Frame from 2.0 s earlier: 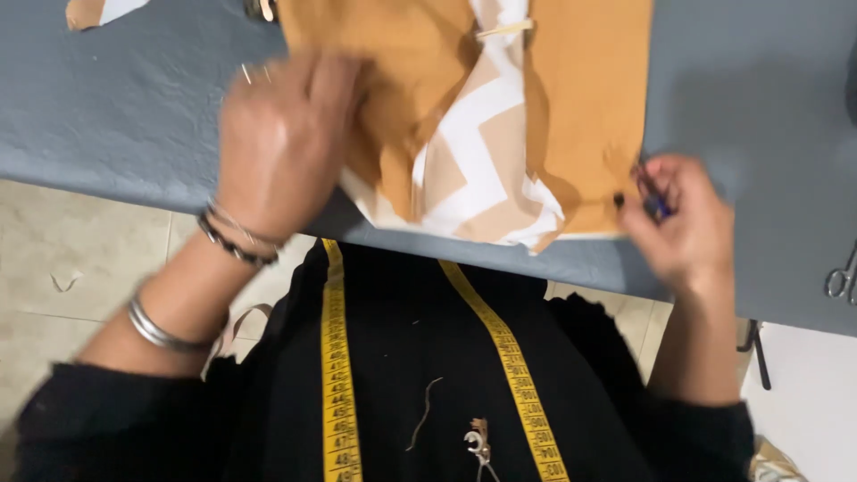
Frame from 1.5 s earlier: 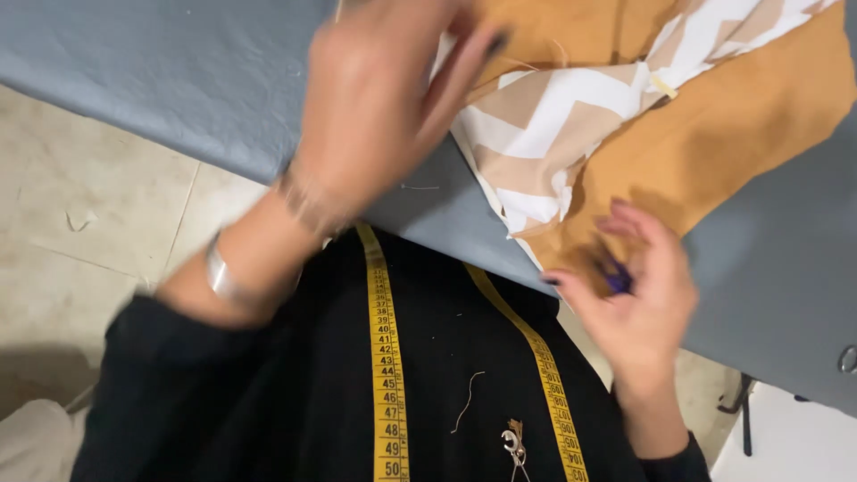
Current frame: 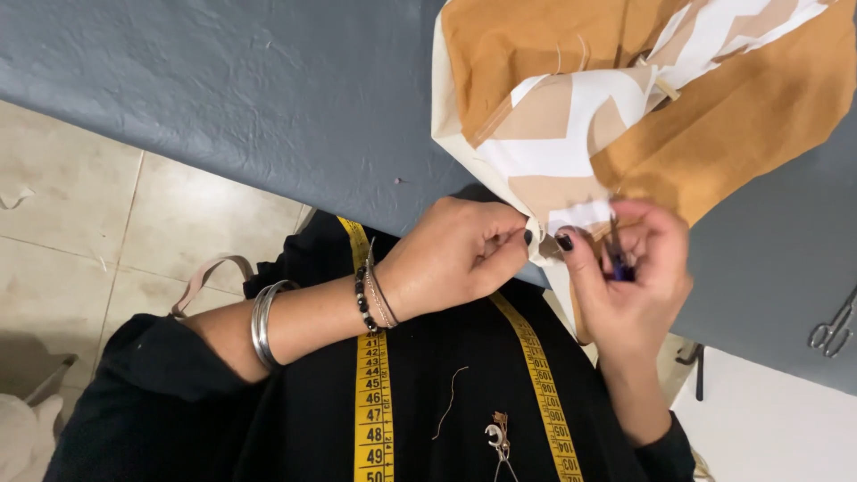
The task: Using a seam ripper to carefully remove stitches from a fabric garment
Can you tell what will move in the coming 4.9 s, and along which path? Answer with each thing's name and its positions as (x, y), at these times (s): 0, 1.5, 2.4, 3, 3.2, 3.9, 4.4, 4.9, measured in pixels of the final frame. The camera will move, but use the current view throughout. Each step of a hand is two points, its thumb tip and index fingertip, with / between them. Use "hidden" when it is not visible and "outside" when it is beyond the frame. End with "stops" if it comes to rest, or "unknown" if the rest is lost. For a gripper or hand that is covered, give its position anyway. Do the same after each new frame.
orange garment with chevron band: (649, 100) (633, 106) (633, 95) (637, 105) (642, 104) stops
blue-handled thread snips: (619, 256) (561, 250) (588, 276) (635, 226) (628, 220) (556, 257) (553, 253) (572, 273)
left hand: (529, 242)/(499, 260) (533, 239)/(524, 256) (533, 243)/(516, 258) (530, 239)/(522, 263) (530, 242)/(519, 264) (525, 244)/(527, 254) (528, 245)/(530, 254) (528, 241)/(519, 257)
right hand: (571, 232)/(608, 208) (568, 258)/(557, 271) (574, 280)/(582, 264) (609, 204)/(615, 208) (594, 198)/(604, 198) (566, 262)/(548, 275) (562, 260)/(549, 277) (558, 277)/(561, 265)

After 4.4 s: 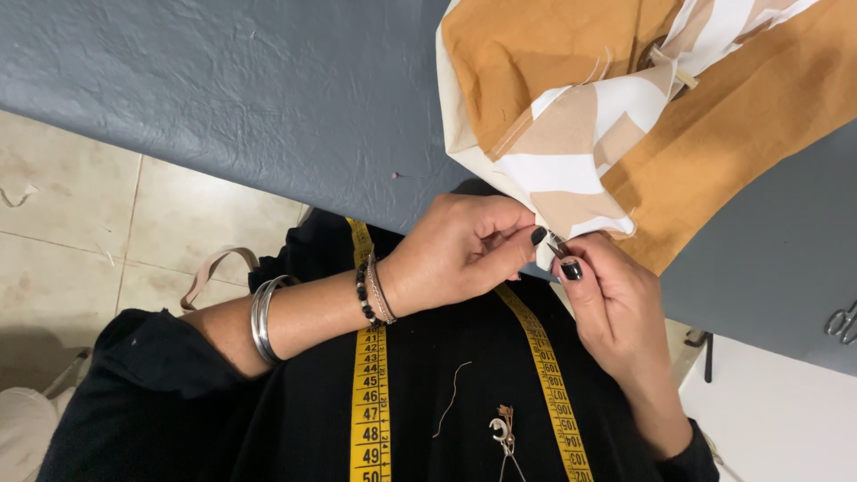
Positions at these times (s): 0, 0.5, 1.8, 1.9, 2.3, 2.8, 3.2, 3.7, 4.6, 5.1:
blue-handled thread snips: (560, 248) (580, 269) (644, 219) (668, 222) (577, 260) (567, 253) (562, 248) (562, 251) (622, 254) (664, 233)
left hand: (533, 240)/(535, 249) (533, 237)/(524, 254) (543, 234)/(533, 262) (544, 236)/(529, 260) (539, 235)/(503, 263) (540, 235)/(517, 267) (541, 237)/(524, 267) (539, 238)/(524, 268) (531, 242)/(515, 265) (530, 257)/(517, 276)
right hand: (569, 255)/(556, 272) (565, 273)/(568, 260) (615, 197)/(618, 196) (622, 204)/(648, 191) (588, 268)/(571, 271) (581, 260)/(567, 272) (579, 258)/(566, 269) (579, 258)/(565, 274) (570, 236)/(589, 215) (626, 210)/(625, 205)

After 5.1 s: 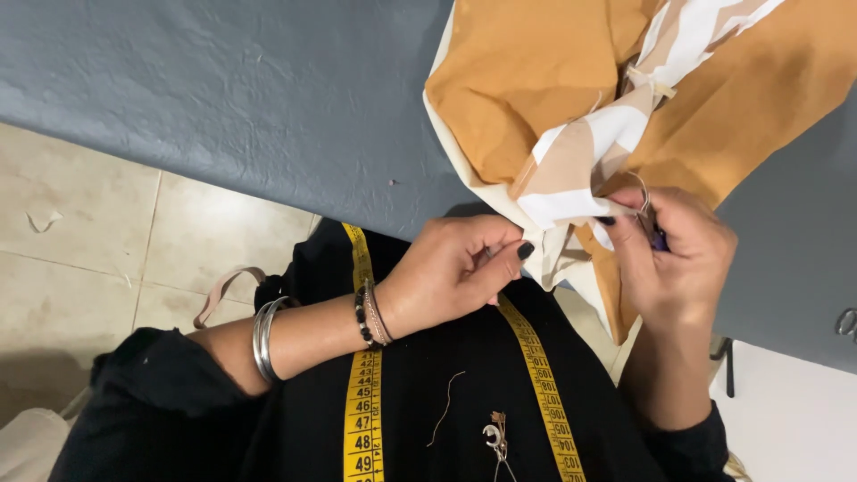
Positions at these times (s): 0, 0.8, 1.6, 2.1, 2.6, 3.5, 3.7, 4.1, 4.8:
blue-handled thread snips: (652, 228) (687, 280) (565, 248) (558, 243) (641, 265) (646, 236) (650, 204) (574, 262) (560, 247)
left hand: (522, 253)/(511, 271) (535, 234)/(492, 251) (534, 236)/(506, 256) (536, 231)/(524, 252) (529, 243)/(493, 263) (538, 232)/(513, 250) (538, 234)/(527, 259) (534, 236)/(522, 257) (537, 235)/(518, 261)
right hand: (614, 207)/(614, 202) (696, 278)/(665, 249) (577, 257)/(565, 269) (572, 246)/(567, 271) (575, 277)/(607, 219) (596, 218)/(604, 212) (617, 185)/(621, 180) (592, 270)/(571, 268) (575, 254)/(561, 262)

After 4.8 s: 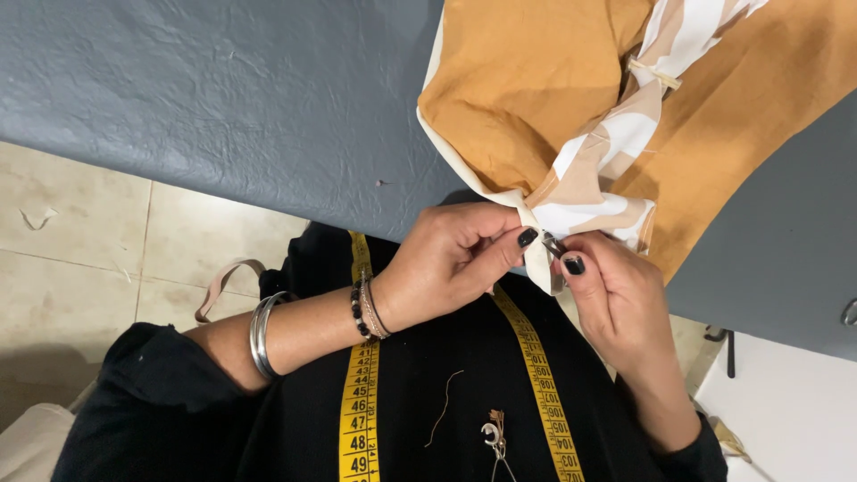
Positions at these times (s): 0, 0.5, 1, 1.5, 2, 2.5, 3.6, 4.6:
orange garment with chevron band: (629, 87) (630, 87) (634, 85) (646, 86) (652, 85) (638, 78) (630, 76) (631, 79)
blue-handled thread snips: (554, 246) (549, 245) (612, 299) (643, 214) (661, 199) (551, 248) (542, 236) (542, 239)
left hand: (528, 239)/(509, 266) (528, 239)/(497, 265) (516, 241)/(505, 262) (511, 256)/(488, 284) (525, 232)/(495, 260) (512, 228)/(473, 255) (511, 229)/(488, 258) (512, 228)/(487, 259)
right hand: (569, 255)/(556, 261) (563, 249)/(565, 273) (578, 292)/(579, 251) (607, 201)/(617, 183) (629, 181)/(656, 164) (565, 263)/(555, 250) (558, 240)/(545, 264) (557, 244)/(543, 268)

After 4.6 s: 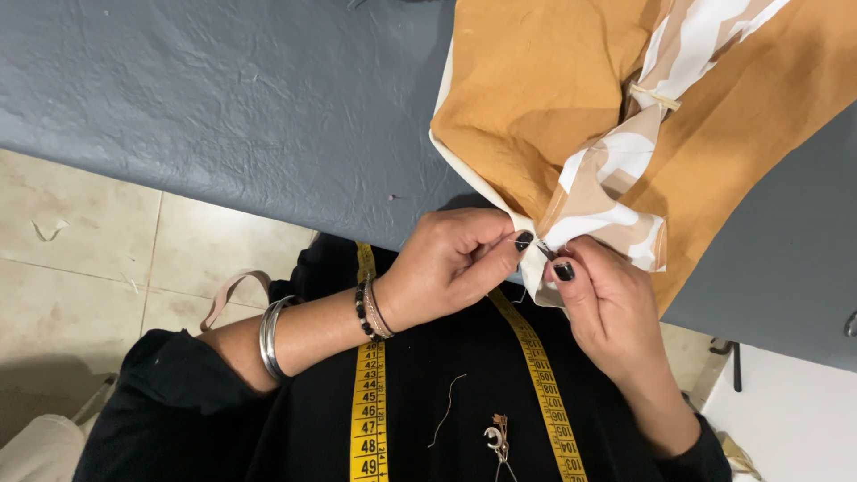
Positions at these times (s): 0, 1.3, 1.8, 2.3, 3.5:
blue-handled thread snips: (548, 250) (546, 248) (545, 252) (548, 250) (658, 232)
left hand: (520, 240)/(495, 270) (527, 243)/(508, 266) (528, 245)/(511, 266) (530, 245)/(513, 265) (509, 244)/(504, 253)
right hand: (563, 256)/(549, 279) (556, 250)/(560, 290) (556, 253)/(554, 288) (562, 250)/(548, 279) (628, 201)/(637, 213)

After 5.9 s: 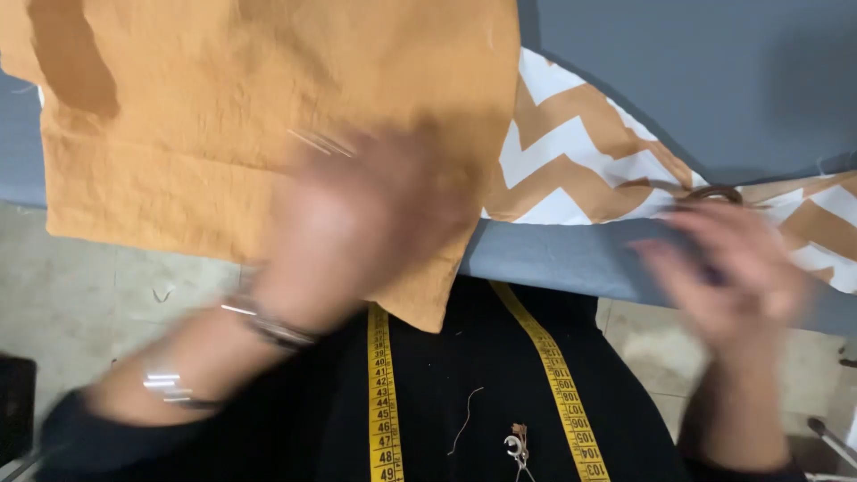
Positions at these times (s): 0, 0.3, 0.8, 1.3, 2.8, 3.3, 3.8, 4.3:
orange garment with chevron band: (321, 114) (344, 131) (352, 154) (367, 163) (414, 147) (439, 145) (448, 140) (457, 136)
blue-handled thread snips: (710, 268) (566, 222) (606, 192) (596, 188) (568, 258) (566, 250) (581, 252) (579, 251)
left hand: (455, 218)/(405, 162) (489, 198)/(489, 185) (493, 235)/(501, 229) (493, 233)/(501, 233) (482, 282)/(468, 244) (480, 251)/(485, 251) (496, 248)/(500, 238) (519, 254)/(505, 236)
right hand: (673, 256)/(690, 222) (553, 204)/(549, 191) (573, 176)/(577, 177) (562, 178)/(577, 163) (531, 262)/(528, 247) (524, 246)/(523, 249) (540, 238)/(537, 241) (540, 241)/(542, 247)

